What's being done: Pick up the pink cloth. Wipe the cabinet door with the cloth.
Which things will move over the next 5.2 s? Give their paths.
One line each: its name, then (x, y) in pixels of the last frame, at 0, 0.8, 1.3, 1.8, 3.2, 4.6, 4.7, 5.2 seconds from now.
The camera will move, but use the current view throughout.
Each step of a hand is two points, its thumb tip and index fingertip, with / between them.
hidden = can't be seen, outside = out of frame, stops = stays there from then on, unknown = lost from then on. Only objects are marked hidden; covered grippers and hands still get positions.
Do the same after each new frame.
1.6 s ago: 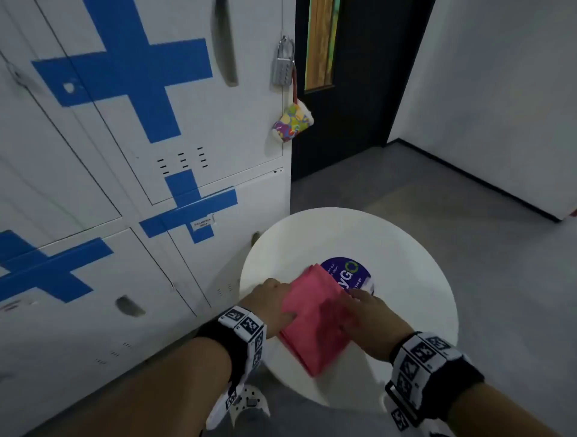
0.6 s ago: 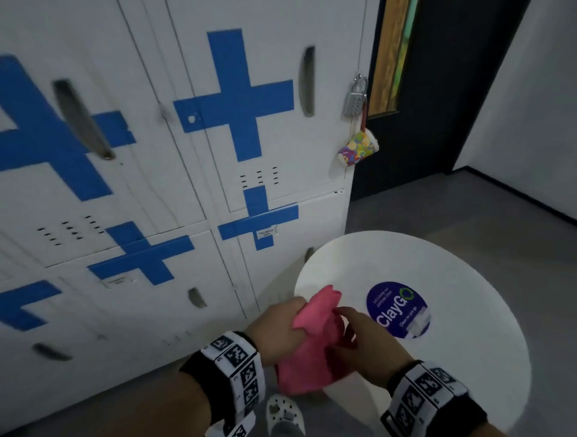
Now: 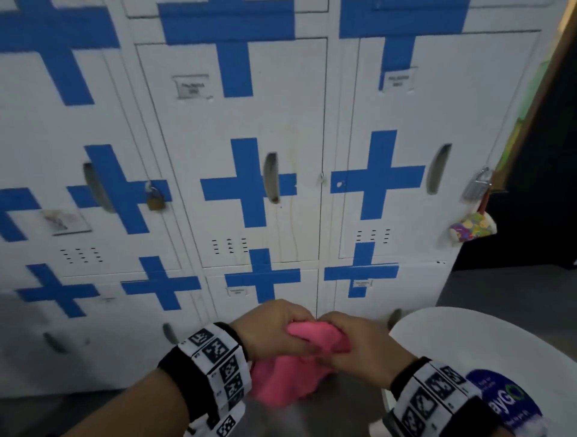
pink cloth: (296, 362) (267, 277) (269, 252) (250, 221) (219, 131) (227, 100) (238, 95) (270, 103)
left hand: (319, 348)/(321, 339) (267, 258)/(268, 262) (277, 225)/(274, 206) (273, 225)/(251, 192) (245, 134)/(235, 95) (219, 103)/(212, 80) (238, 101)/(230, 66) (277, 115)/(285, 80)
right hand: (310, 359)/(311, 328) (281, 282)/(288, 257) (274, 228)/(273, 237) (244, 192)/(244, 209) (300, 173)/(308, 132) (305, 178)/(311, 133) stops

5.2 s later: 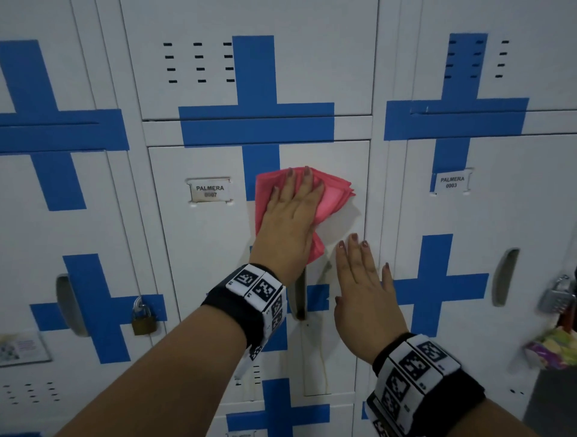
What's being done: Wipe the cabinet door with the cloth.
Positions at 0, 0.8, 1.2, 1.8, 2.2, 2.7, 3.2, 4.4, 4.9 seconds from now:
pink cloth: (299, 205) (297, 227) (316, 190) (321, 209) (299, 221) (269, 223) (290, 200) (221, 234) (239, 271)
left hand: (309, 220)/(317, 180) (318, 243)/(326, 218) (330, 208)/(344, 163) (319, 243)/(354, 212) (297, 259)/(328, 226) (267, 257)/(297, 221) (295, 220)/(317, 188) (220, 246)/(218, 213) (253, 288)/(251, 242)
right hand: (341, 297)/(345, 241) (346, 295)/(349, 237) (344, 294)/(345, 239) (346, 307)/(344, 254) (347, 296)/(349, 239) (346, 296)/(349, 239) (349, 304)/(345, 245) (347, 299)/(348, 241) (339, 292)/(338, 244)

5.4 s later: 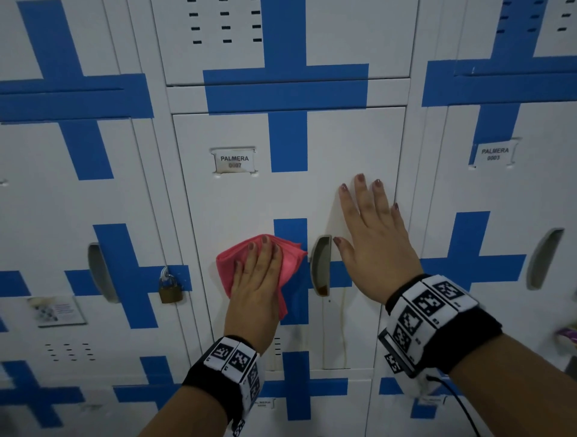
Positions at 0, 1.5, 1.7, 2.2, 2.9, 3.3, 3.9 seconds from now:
pink cloth: (261, 268) (270, 260) (272, 270) (275, 277) (262, 263) (272, 290) (276, 254)
left hand: (274, 306)/(275, 246) (275, 292)/(295, 253) (269, 309)/(293, 268) (272, 320)/(290, 273) (270, 305)/(286, 254) (261, 334)/(295, 288) (278, 300)/(287, 251)

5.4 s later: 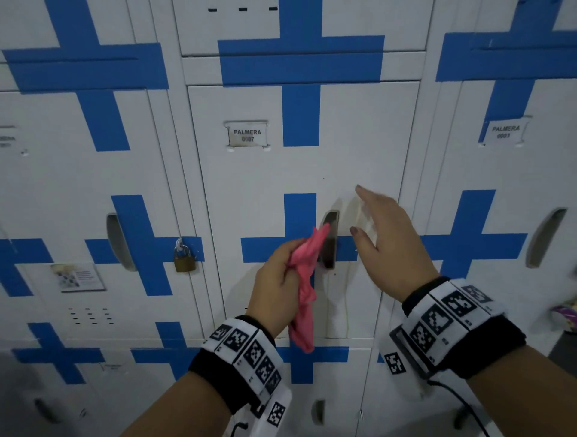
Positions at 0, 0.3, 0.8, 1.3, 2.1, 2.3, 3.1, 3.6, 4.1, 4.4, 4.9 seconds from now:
pink cloth: (306, 284) (323, 264) (367, 280) (373, 158) (371, 214) (372, 222) (378, 199) (370, 233) (366, 257) (372, 255) (362, 277)
left hand: (294, 263)/(313, 239) (312, 245)/(325, 226) (327, 253)/(344, 239) (294, 212)/(282, 165) (293, 212)/(284, 170) (294, 213)/(285, 170) (292, 215)/(282, 174) (291, 224)/(284, 184) stops
right hand: (355, 226)/(356, 187) (353, 237)/(335, 242) (370, 239)/(353, 248) (354, 165)/(366, 119) (349, 238)/(342, 190) (357, 247)/(346, 201) (360, 228)/(366, 171) (348, 263)/(343, 214) (341, 279)/(345, 237) (370, 252)/(380, 206) (340, 304)/(347, 251)

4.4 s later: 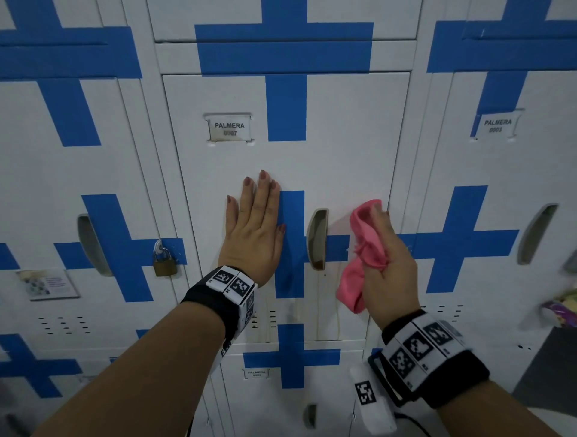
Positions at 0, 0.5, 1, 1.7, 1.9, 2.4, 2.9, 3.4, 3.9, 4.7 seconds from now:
pink cloth: (363, 254) (353, 277) (354, 280) (366, 237) (349, 257) (347, 282) (336, 305) (337, 305) (356, 328) (336, 337)
left hand: (278, 221)/(269, 179) (278, 222)/(270, 180) (278, 222)/(269, 180) (271, 260)/(275, 222) (269, 268)/(273, 232) stops
right hand: (361, 251)/(370, 203) (331, 305)/(338, 250) (342, 311)/(339, 257) (363, 242)/(359, 211) (329, 289)/(339, 236) (340, 309)/(332, 264) (340, 339)/(328, 288) (335, 333)/(316, 290) (366, 371)/(341, 310) (343, 375)/(315, 323)

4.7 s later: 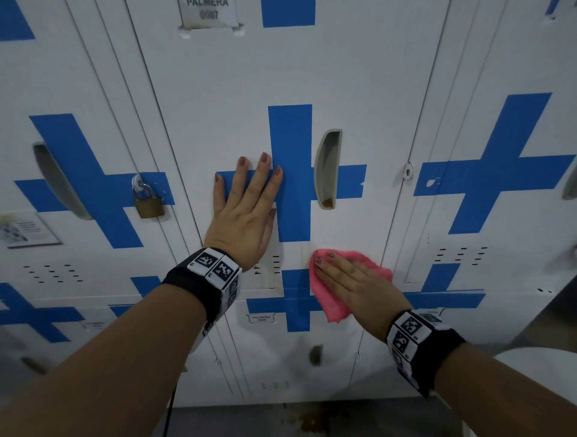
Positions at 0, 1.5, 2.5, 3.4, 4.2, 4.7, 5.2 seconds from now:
pink cloth: (344, 282) (354, 296) (368, 299) (372, 301) (362, 309) (328, 293) (246, 233)
left hand: (269, 205)/(273, 164) (269, 206)/(273, 164) (269, 206)/(274, 164) (269, 206)/(272, 164) (270, 208)/(273, 167) (335, 284)/(316, 240) (239, 239)/(220, 207)
right hand: (351, 318)/(322, 268) (347, 323)/(346, 277) (389, 362)/(355, 301) (382, 355)/(347, 294) (349, 263)/(337, 269) (322, 232)/(305, 262) (347, 225)/(352, 182)

